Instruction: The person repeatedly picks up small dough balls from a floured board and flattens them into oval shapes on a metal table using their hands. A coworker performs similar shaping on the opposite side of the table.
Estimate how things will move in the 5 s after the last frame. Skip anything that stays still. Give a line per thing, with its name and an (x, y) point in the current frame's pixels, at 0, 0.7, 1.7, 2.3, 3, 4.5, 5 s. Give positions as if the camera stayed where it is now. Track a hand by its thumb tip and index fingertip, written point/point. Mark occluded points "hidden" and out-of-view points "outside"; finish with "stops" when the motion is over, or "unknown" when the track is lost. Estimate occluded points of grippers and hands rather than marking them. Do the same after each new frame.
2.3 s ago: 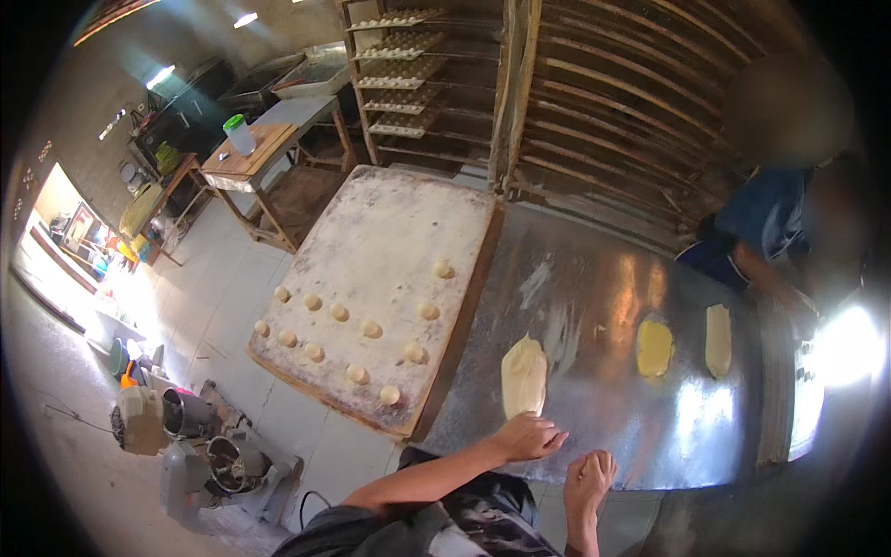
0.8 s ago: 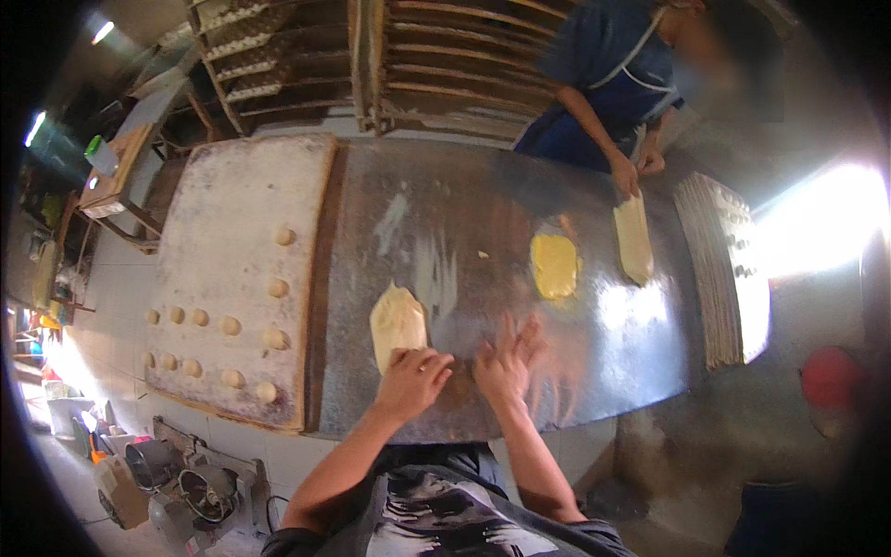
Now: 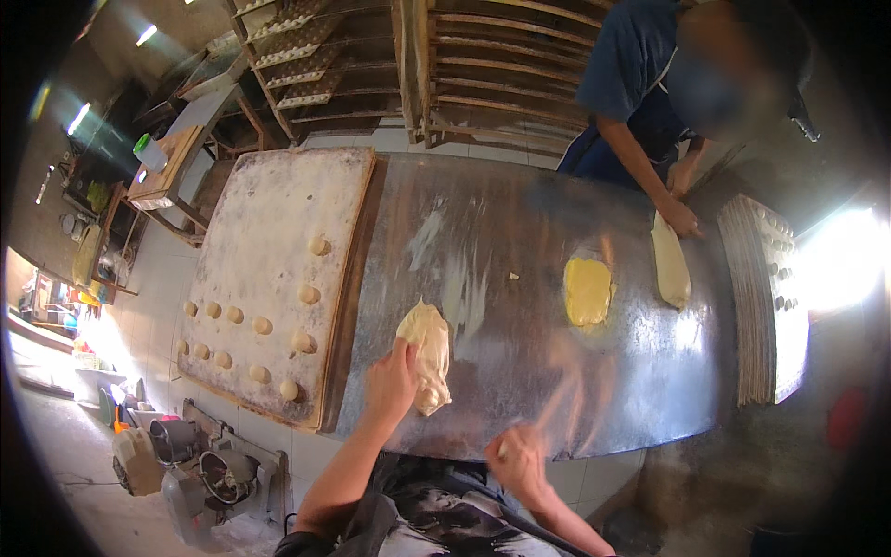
large oblong dough lump: (425, 356) (423, 356) (428, 355) (428, 355) (445, 335) (420, 345) (421, 356)
small dough ball: (501, 450) (501, 406) hidden (278, 287) stops
left hand: (415, 352)/(409, 347) (413, 383)/(414, 378) (400, 391)/(404, 383) (400, 388)/(390, 373) (455, 400)/(457, 381) (448, 395)/(454, 382) (488, 386)/(480, 391)
right hand: (497, 432)/(508, 429) (488, 406)/(495, 371) (509, 348)/(519, 319) (535, 353)/(548, 335) (291, 320)/(288, 282) (465, 397)/(467, 367) (492, 388)/(485, 406)

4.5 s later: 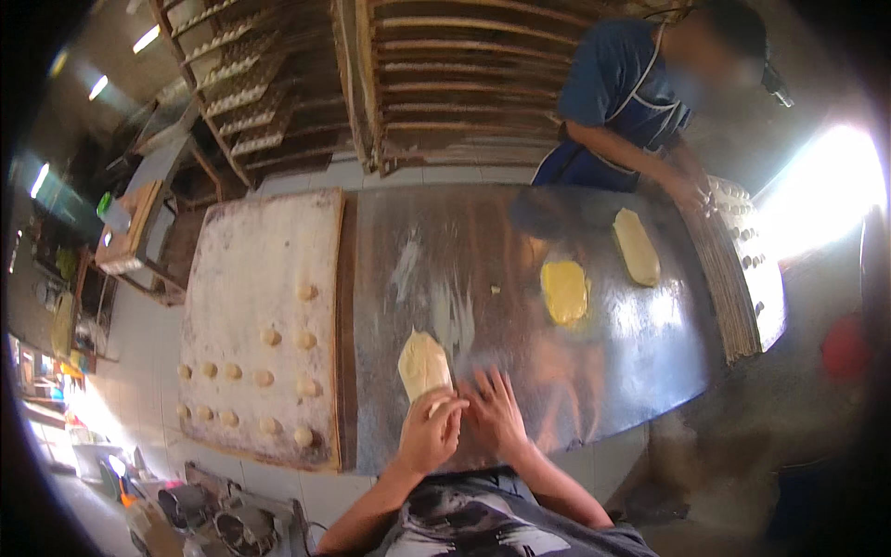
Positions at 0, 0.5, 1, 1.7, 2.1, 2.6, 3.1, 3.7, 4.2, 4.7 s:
small dough ball: hidden hidden hidden (513, 395) hidden hidden hidden (496, 336) (301, 277) (301, 277)
left hand: (459, 411)/(463, 398) (496, 395)/(488, 401) (432, 399)/(424, 397) (428, 405)/(425, 399) (405, 402)/(405, 399) (388, 401)/(393, 400) (392, 420)/(396, 417) (457, 428)/(437, 405) (461, 423)/(457, 400) (445, 457)/(443, 439)
right hand: (471, 410)/(468, 382) (499, 397)/(495, 415) (489, 437)/(482, 407) (492, 385)/(504, 354) (510, 343)/(528, 317) (478, 398)/(480, 365) (497, 344)/(510, 313) (473, 341)/(478, 329) (294, 314)/(296, 263) (456, 395)/(435, 409)

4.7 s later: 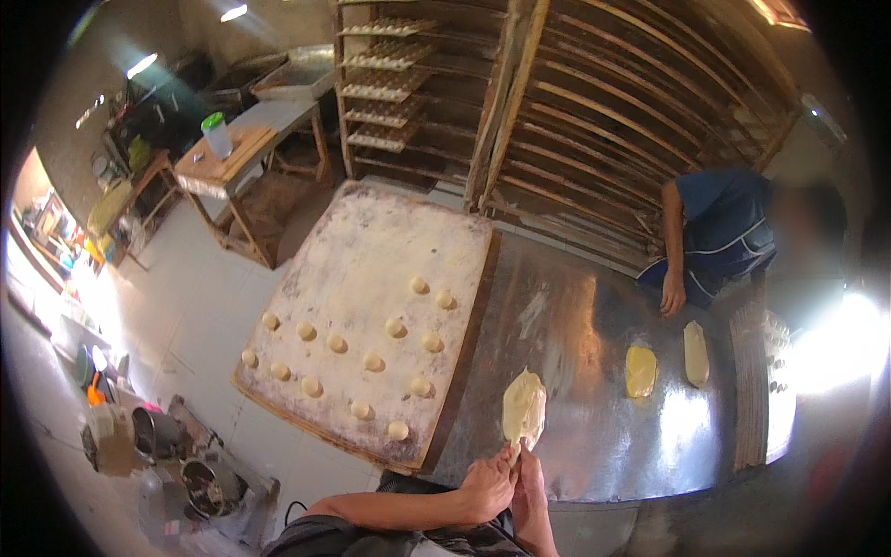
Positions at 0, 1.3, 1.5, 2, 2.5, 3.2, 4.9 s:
small dough ball: (419, 285) (403, 286) (401, 288) (413, 295) stops
small dough ball: hidden hidden hidden (593, 450) hidden hidden (574, 442)
left hand: (504, 485)/(506, 469) (405, 294)/(411, 283) (409, 301)/(407, 285) (547, 429)/(542, 423) (581, 436)/(566, 439) (507, 423)/(502, 415) (485, 424)/(477, 434)
right hand: (525, 434)/(502, 442) (549, 462)/(564, 438) (585, 452)/(605, 434) (604, 436)/(591, 445) (589, 421)/(567, 433) (541, 454)/(552, 428) (564, 422)/(582, 399)

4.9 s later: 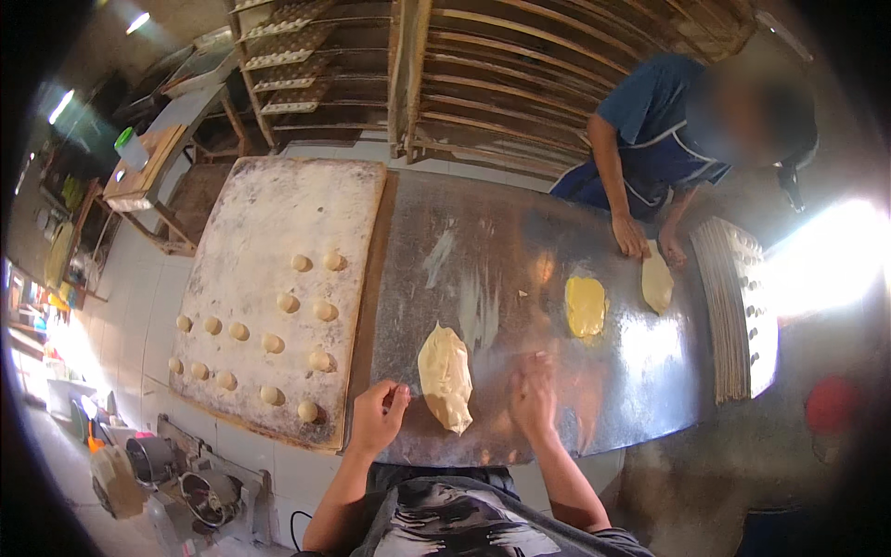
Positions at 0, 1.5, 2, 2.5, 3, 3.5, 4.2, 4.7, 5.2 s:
large oblong dough lump: (444, 377) (456, 363) (444, 366) (445, 365) (449, 374) stops
small dough ball: (523, 390) (259, 289) stops
left hand: (405, 385)/(402, 396) (465, 489)/(476, 470) (496, 429)/(485, 430) (465, 423)/(483, 412) (422, 405)/(435, 405) (520, 408)/(510, 403) (458, 380)/(455, 374) (426, 386)/(428, 384) (422, 387)/(425, 391)
right hand: (510, 368)/(527, 341) (469, 408)/(449, 409) (504, 459)/(507, 469) (494, 396)/(509, 367) (522, 364)/(544, 342) (530, 388)/(520, 403) (489, 406)/(501, 376) (507, 365)/(522, 338) (502, 377)/(519, 349)

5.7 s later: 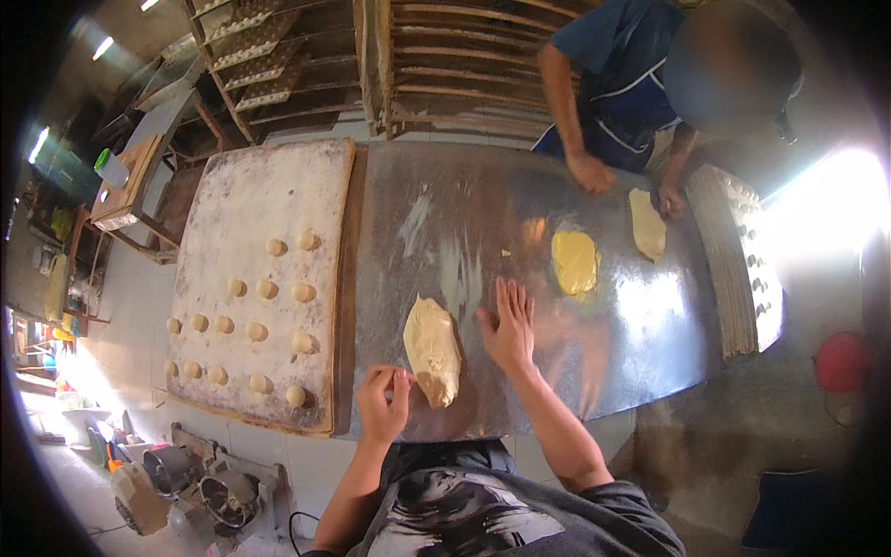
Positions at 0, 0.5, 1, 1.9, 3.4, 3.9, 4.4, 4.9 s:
small dough ball: hidden (443, 270) (243, 245) stops
small dough ball: hidden hidden hidden hidden (517, 360) (515, 346) (512, 331) (509, 316)
left hand: (401, 372)/(406, 378) (467, 390)/(451, 366) (453, 388)/(447, 371) (496, 410)/(490, 408) (419, 383)/(427, 378) (406, 379)/(415, 374) (399, 389)/(406, 384) (472, 396)/(449, 369)
right hand: (499, 313)/(515, 285) (427, 278)/(429, 254) (374, 277)/(375, 256) (533, 420)/(523, 424) (504, 346)/(518, 318) (483, 336)/(504, 303) (500, 319)/(513, 291) (488, 315)/(495, 298)

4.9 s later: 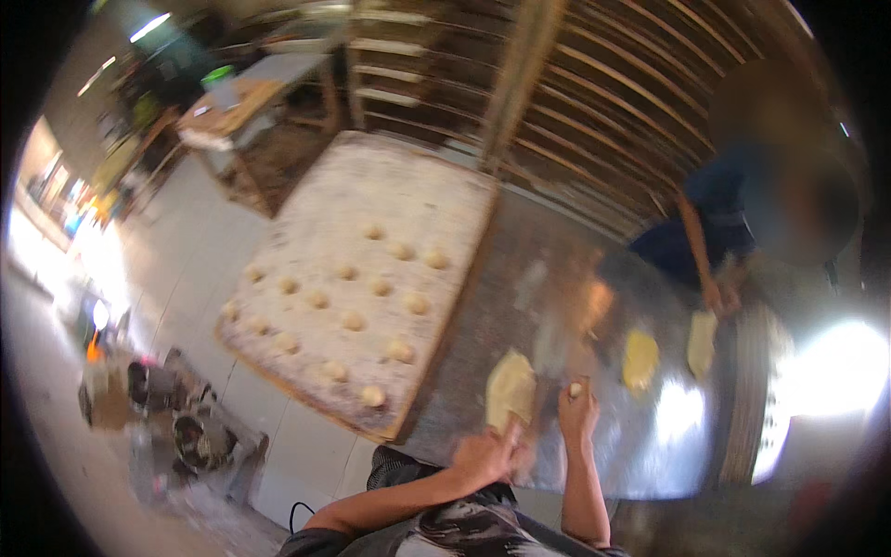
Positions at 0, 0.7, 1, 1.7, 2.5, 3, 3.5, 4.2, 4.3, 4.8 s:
small dough ball: (575, 389) (314, 247) stops
small dough ball: hidden hidden hidden hidden hidden hidden hidden hidden (556, 430) (565, 409)
left hand: (521, 447)/(509, 418) (510, 437)/(511, 416) (496, 490)/(506, 462) (543, 450)/(527, 451) (574, 442)/(567, 431) (492, 422)/(506, 401) (502, 421)/(500, 414) (487, 415)/(483, 408) (481, 414)/(476, 409) (477, 424)/(473, 406)
right hand: (559, 382)/(568, 370) (513, 355)/(510, 351) (516, 419)/(499, 425) (553, 471)/(555, 473) (589, 416)/(571, 429) (536, 428)/(551, 406) (559, 406)/(581, 387) (539, 404)/(560, 384) (551, 414)/(576, 395) (566, 397)/(593, 377)

